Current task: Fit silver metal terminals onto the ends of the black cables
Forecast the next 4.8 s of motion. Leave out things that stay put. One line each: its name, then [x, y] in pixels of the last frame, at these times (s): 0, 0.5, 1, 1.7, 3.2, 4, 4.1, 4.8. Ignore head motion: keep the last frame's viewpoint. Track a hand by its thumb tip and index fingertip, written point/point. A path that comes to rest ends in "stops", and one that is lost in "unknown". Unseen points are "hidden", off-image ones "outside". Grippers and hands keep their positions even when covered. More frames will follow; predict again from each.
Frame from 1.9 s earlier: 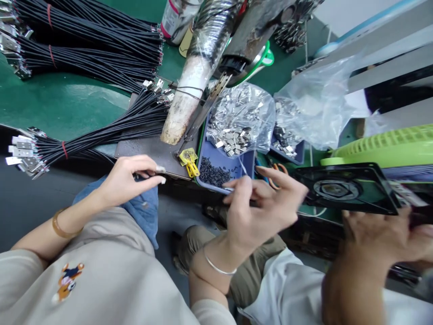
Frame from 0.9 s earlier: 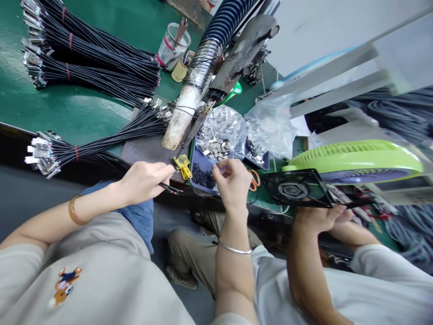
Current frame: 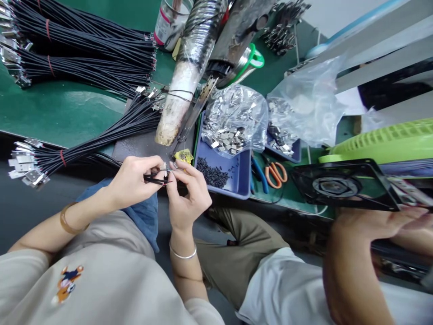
black cable with metal ends: [154, 179] [153, 168] [155, 163] [155, 159] [156, 162] [154, 168] stops
silver metal terminal: [171, 168] [173, 168] [173, 160] [173, 157] [175, 162] [171, 162] stops
left hand: [161, 175]/[162, 179] [168, 172]/[167, 174] [169, 163]/[167, 168] [168, 158]/[164, 167] [167, 162]/[165, 171] [164, 169]/[166, 166] stops
right hand: [172, 174]/[168, 173] [178, 174]/[178, 174] [176, 171]/[174, 176] [175, 167]/[171, 175] [176, 168]/[176, 175] [174, 167]/[174, 174] stops

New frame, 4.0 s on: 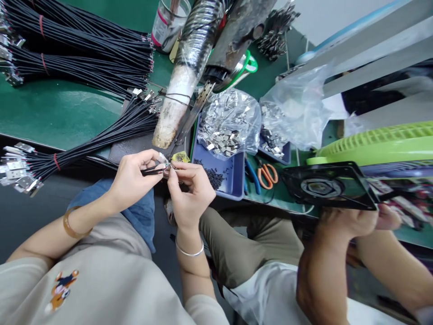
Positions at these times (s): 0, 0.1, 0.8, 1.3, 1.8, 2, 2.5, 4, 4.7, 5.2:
silver metal terminal: [168, 165] [169, 164] [169, 164] [169, 164] [169, 171] [169, 171] [171, 174] [160, 170] [163, 167] [166, 163]
thin solder wire: hidden hidden hidden hidden hidden hidden hidden hidden [197, 160] [189, 147]
left hand: [161, 171]/[163, 168] [162, 170]/[163, 168] [162, 170]/[163, 170] [165, 166]/[165, 166] [160, 174]/[159, 177] [160, 174]/[160, 177] [154, 177]/[157, 182] [159, 175]/[156, 173] [165, 172]/[163, 173] [164, 166]/[164, 169]
right hand: [171, 170]/[171, 177] [171, 170]/[170, 177] [172, 168]/[171, 174] [169, 167]/[169, 174] [174, 174]/[173, 179] [181, 182]/[179, 184] [185, 172]/[181, 179] [172, 170]/[173, 170] [200, 176]/[203, 170] [174, 170]/[174, 176]

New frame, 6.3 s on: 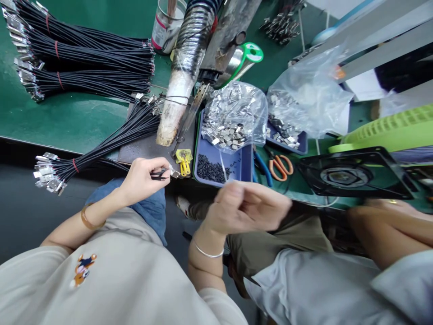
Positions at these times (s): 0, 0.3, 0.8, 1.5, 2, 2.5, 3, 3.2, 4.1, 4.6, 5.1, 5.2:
black cable with metal ends: [159, 174] [140, 171] [134, 167] [155, 167] [155, 170] [153, 170] [155, 168] [156, 168] [157, 159] [156, 158] [157, 163] [157, 163]
silver metal terminal: [175, 173] [170, 180] hidden hidden hidden hidden hidden hidden hidden hidden hidden hidden
silver metal terminal: hidden hidden [222, 149] [173, 165] [172, 166] [181, 163] [172, 167] [183, 165] [173, 160] [173, 158] [176, 161] [175, 161]
left hand: [167, 174]/[166, 179] [160, 164]/[157, 170] [153, 169]/[147, 163] [170, 169]/[163, 181] [171, 174]/[168, 176] [165, 172]/[170, 170] [168, 173]/[167, 178] [169, 172]/[167, 177] [170, 159]/[167, 167] [170, 158]/[169, 165] [169, 164]/[170, 169] [168, 163]/[168, 170]
right hand: [228, 180]/[230, 181] [229, 155]/[236, 160] [221, 153]/[226, 156] [177, 169]/[173, 170] [175, 171]/[171, 174] [186, 172]/[181, 170] [175, 175]/[174, 175] [187, 172]/[186, 173] [176, 167]/[174, 172] [175, 165]/[172, 171] [179, 165]/[177, 169] [179, 165]/[178, 169]

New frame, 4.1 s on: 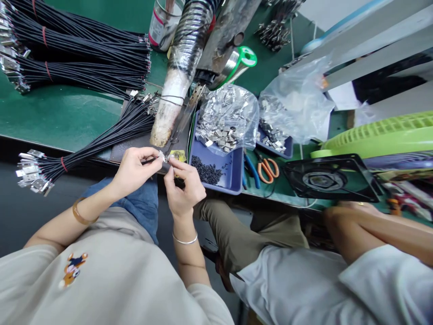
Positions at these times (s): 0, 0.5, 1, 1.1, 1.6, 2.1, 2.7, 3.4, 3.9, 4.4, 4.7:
black cable with metal ends: [150, 160] [149, 158] [150, 164] [150, 163] [150, 160] [150, 159] [150, 160] [150, 162] [150, 162] [152, 170] [148, 169]
left hand: [163, 160]/[160, 168] [164, 159]/[162, 165] [162, 165]/[163, 170] [161, 163]/[161, 170] [162, 159]/[164, 163] [163, 159]/[164, 161] [162, 161]/[164, 164] [162, 160]/[163, 165] [163, 164]/[164, 166] [160, 171]/[165, 169] [160, 170]/[158, 173]

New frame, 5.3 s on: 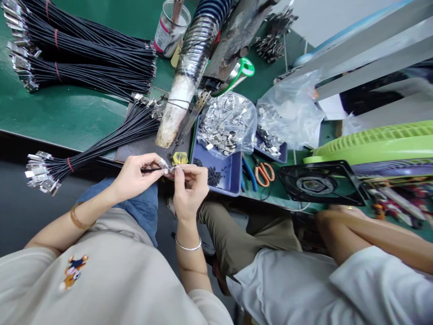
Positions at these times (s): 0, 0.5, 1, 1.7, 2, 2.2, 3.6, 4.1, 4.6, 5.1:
silver metal terminal: [172, 169] [170, 166] [171, 158] [172, 161] [171, 163] [171, 164] [172, 172] stops
left hand: [165, 172]/[165, 173] [168, 169]/[168, 169] [171, 163]/[169, 162] [169, 164]/[168, 163] [168, 165]/[167, 164] [167, 167]/[167, 167] [165, 174]/[169, 177] [162, 176]/[162, 180] stops
right hand: [177, 170]/[178, 172] [173, 170]/[174, 173] [174, 164]/[172, 168] [173, 168]/[173, 173] [172, 170]/[170, 175] [172, 171]/[170, 176] [177, 176]/[173, 179] [176, 172]/[169, 180] stops

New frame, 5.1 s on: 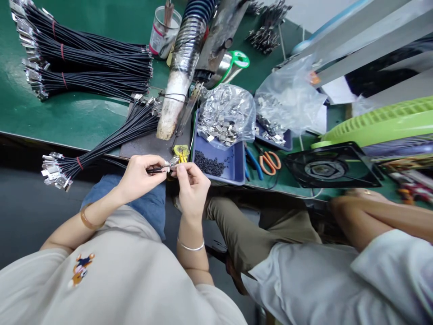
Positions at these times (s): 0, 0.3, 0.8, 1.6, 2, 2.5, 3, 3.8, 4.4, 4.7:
black cable with metal ends: [156, 169] [156, 168] [156, 167] [157, 169] [154, 168] [155, 159] [158, 154] [159, 159] [142, 148] [142, 149]
silver metal terminal: [175, 162] [175, 161] [175, 160] [175, 160] [177, 167] [172, 163] [173, 153] [172, 157] hidden hidden
left hand: [165, 171]/[167, 174] [165, 169]/[168, 172] [165, 168]/[168, 172] [163, 169]/[169, 172] [166, 168]/[169, 176] [167, 159]/[169, 164] [168, 154]/[170, 158] [168, 158]/[169, 163] [161, 151]/[155, 150] [161, 152]/[156, 149]
right hand: [178, 165]/[171, 174] [177, 163]/[172, 175] [178, 162]/[173, 173] [173, 164]/[173, 176] [179, 164]/[178, 165] [188, 166]/[189, 163] [177, 158]/[179, 162] [178, 162]/[177, 167] [223, 143]/[227, 146] [219, 144]/[224, 146]

